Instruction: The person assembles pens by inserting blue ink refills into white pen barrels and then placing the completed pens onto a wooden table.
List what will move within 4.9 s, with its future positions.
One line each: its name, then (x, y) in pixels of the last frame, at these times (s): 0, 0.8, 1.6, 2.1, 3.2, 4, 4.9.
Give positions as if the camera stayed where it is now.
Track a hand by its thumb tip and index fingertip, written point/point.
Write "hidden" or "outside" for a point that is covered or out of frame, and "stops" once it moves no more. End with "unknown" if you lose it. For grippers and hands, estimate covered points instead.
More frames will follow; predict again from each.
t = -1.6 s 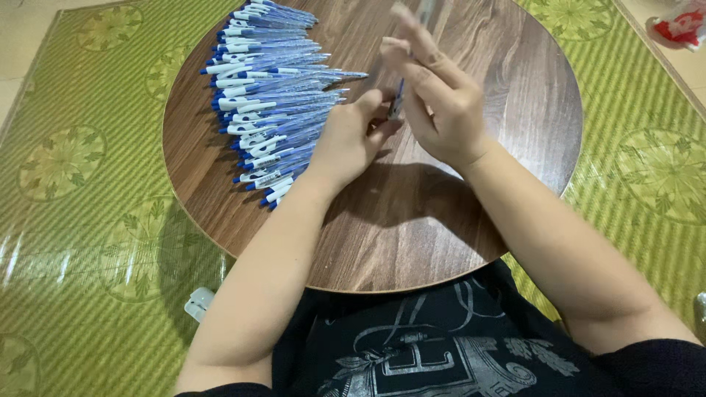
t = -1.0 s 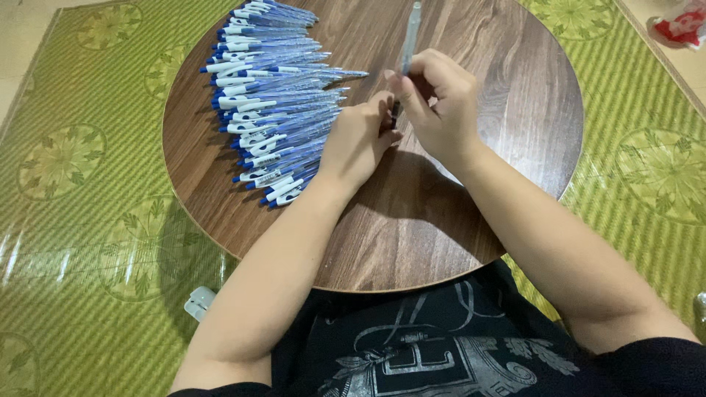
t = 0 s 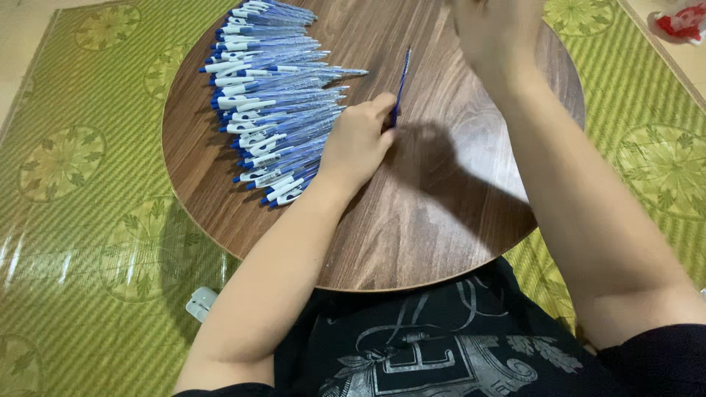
blue ink refill: (402, 86) (404, 83) (442, 135) stops
clear pen barrel with white clip: hidden hidden hidden hidden (450, 48) (478, 44) (441, 56)
blue ink refill: hidden hidden hidden hidden (427, 57) (448, 55) (417, 103)
left hand: (401, 132)/(392, 117) (389, 134)/(394, 112) (407, 112)/(404, 96) (298, 52)/(301, 40) (381, 91)/(382, 85) (400, 84)/(405, 120) (411, 130)/(415, 114)

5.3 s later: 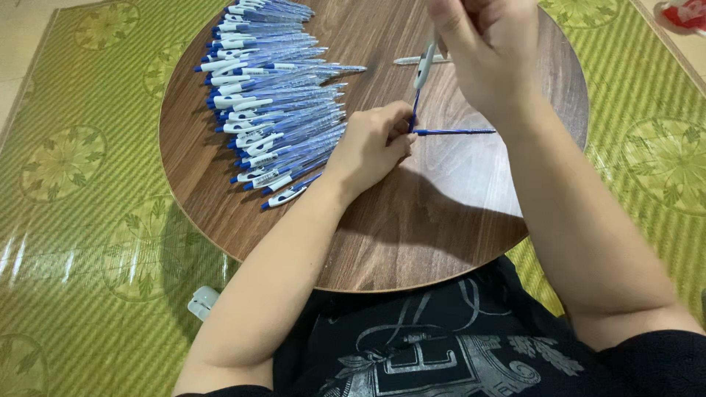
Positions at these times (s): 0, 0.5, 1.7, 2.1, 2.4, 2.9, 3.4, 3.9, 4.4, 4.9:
clear pen barrel with white clip: (437, 58) (437, 58) (437, 58) (456, 48) (523, 24) (499, 48) (482, 64) (467, 63) (462, 59) (450, 49)
clear pen barrel with white clip: (429, 46) (447, 16) (439, 71) (472, 75) (472, 75) (472, 75) (466, 87) (464, 71) (459, 65) (448, 59)
blue ink refill: (417, 101) (425, 91) (407, 85) (407, 82) (407, 84) (408, 82) (407, 83) (432, 93) (439, 131) (436, 139)
left hand: (409, 140)/(407, 133) (414, 141)/(420, 122) (407, 128)/(402, 123) (406, 128)/(402, 120) (406, 129)/(402, 121) (406, 130)/(401, 122) (406, 129)/(401, 123) (403, 126)/(412, 113) (404, 127)/(393, 135) (402, 137)/(400, 129)
right hand: outside/(451, 32) outside/(476, 17) (460, 47)/(446, 35) (486, 59)/(474, 56) (513, 31)/(519, 17) (501, 30)/(532, 22) (490, 80)/(476, 40) (487, 69)/(463, 58) (482, 60)/(462, 52) (459, 60)/(452, 41)

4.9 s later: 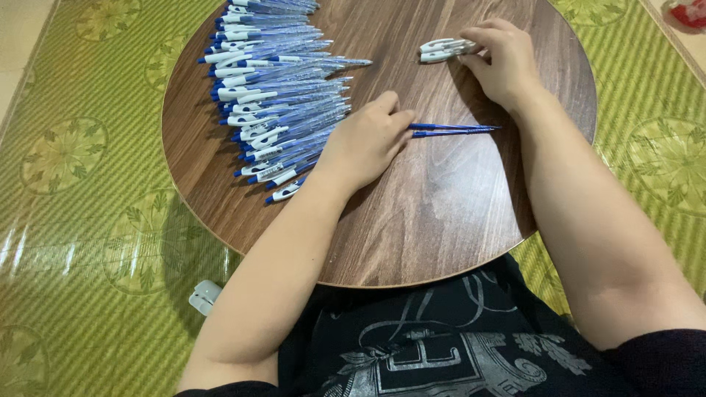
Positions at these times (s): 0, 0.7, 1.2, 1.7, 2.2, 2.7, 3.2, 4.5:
clear pen barrel with white clip: (456, 44) (450, 43) (428, 38) stops
clear pen barrel with white clip: (455, 54) (450, 55) (427, 61) stops
clear pen barrel with white clip: hidden hidden (425, 71) (439, 43) (433, 43) (437, 42) (452, 36) (452, 41)
blue ink refill: hidden hidden hidden (432, 46) (427, 46) (430, 46) (445, 43) (445, 52)
left hand: (407, 132)/(405, 125) (355, 103)/(344, 92) (407, 89)/(405, 69) (377, 77)/(381, 76) (367, 68)/(367, 98) (362, 65)/(368, 106) (397, 87)/(394, 89) (412, 114)/(413, 113)
right hand: (464, 56)/(458, 37) (456, 52)/(450, 37) (396, 81)/(392, 70) (458, 20)/(448, 29) (449, 23)/(440, 30) (454, 25)/(449, 24) (445, 31)/(449, 32) (466, 7)/(451, 33)

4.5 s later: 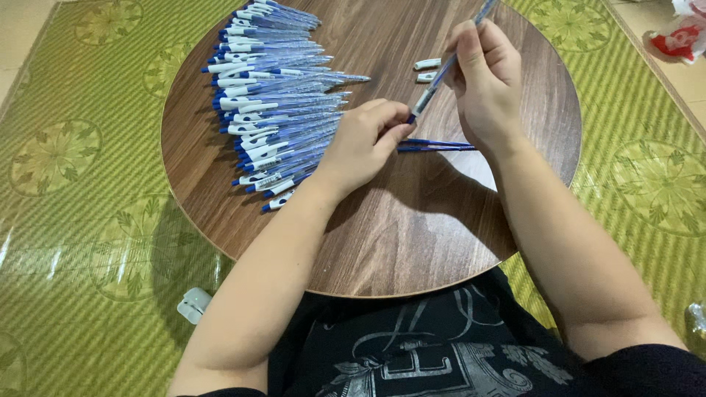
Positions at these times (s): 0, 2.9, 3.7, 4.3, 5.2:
clear pen barrel with white clip: (450, 61) (450, 59) (453, 57) (454, 55) (467, 49)
blue ink refill: (443, 71) (428, 121) (428, 128) (429, 127) (433, 121)
left hand: (410, 127)/(411, 127) (423, 158)/(418, 158) (435, 140)/(416, 157) (433, 142)/(418, 159) (436, 144)/(422, 158)
right hand: (464, 30)/(449, 53) outside/(473, 21) (418, 64)/(460, 76) (428, 43)/(472, 54) (445, 37)/(471, 40)

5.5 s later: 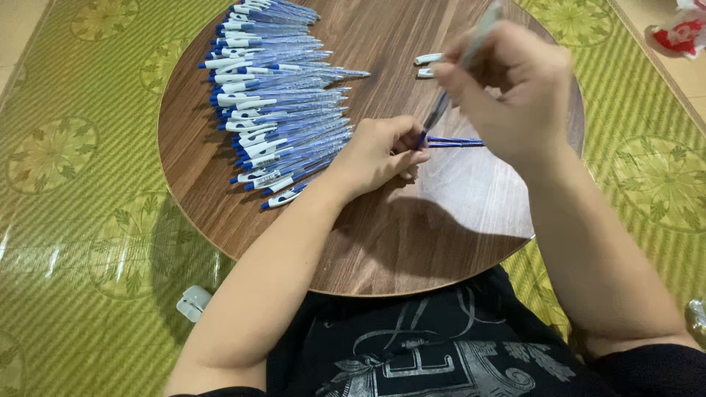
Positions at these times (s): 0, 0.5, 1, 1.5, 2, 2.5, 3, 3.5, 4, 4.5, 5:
clear pen barrel with white clip: (462, 64) (454, 69) (464, 64) (439, 95) (460, 93) (444, 124) (477, 94) (473, 128) (508, 69) (504, 68) (509, 61)
blue ink refill: (430, 124) (429, 127) (430, 124) (435, 106) (455, 99) (440, 129) (472, 100) (469, 131) (495, 79) (440, 134) (444, 123)
left hand: (430, 158)/(419, 152) (432, 156)/(418, 157) (436, 149)/(435, 126) (426, 157)/(432, 130) (434, 147)/(443, 107) (394, 97)/(415, 95) (436, 156)/(441, 131) (412, 107)/(429, 118) (431, 130)/(431, 153) (437, 157)/(444, 146) (437, 155)/(442, 146)
right hand: (436, 61)/(448, 70) (421, 79)/(442, 67) (434, 62)/(455, 58) (409, 94)/(421, 101) (426, 96)/(441, 101) (422, 117)/(429, 112) (448, 92)/(455, 99) (453, 119)/(451, 129) (518, 35)/(500, 67) (498, 35)/(492, 59) outside/(530, 25)

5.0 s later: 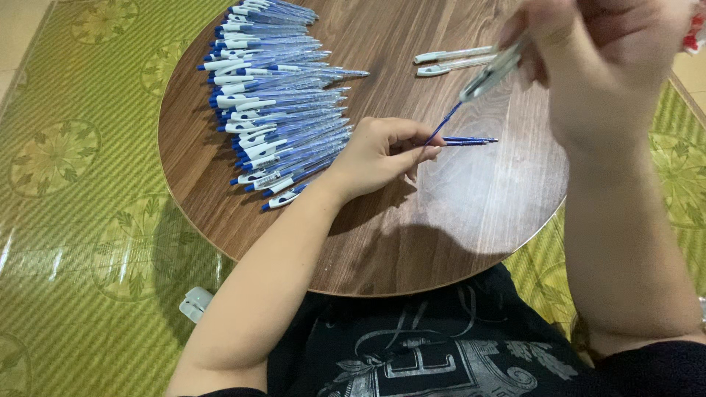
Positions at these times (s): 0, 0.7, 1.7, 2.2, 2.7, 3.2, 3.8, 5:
clear pen barrel with white clip: (510, 57) (470, 64) (450, 55) (426, 48) stops
blue ink refill: (445, 121) (462, 143) (446, 149) (430, 144) stops
blue and white pen: hidden hidden hidden hidden (328, 169) (408, 71) (437, 62) (439, 79)
left hand: (437, 153)/(443, 145) (435, 143)/(412, 149) (413, 145)/(405, 140) (389, 103)/(384, 111) (323, 62)/(328, 53) (366, 86)/(373, 89) (377, 86)/(388, 76) (419, 146)/(417, 136)
right hand: outside/(531, 21) (480, 55)/(489, 51) (458, 75)/(449, 65) (465, 70)/(461, 62) (357, 166)/(363, 151) (443, 41)/(441, 48) (465, 24)/(448, 51) (435, 64)/(434, 78)

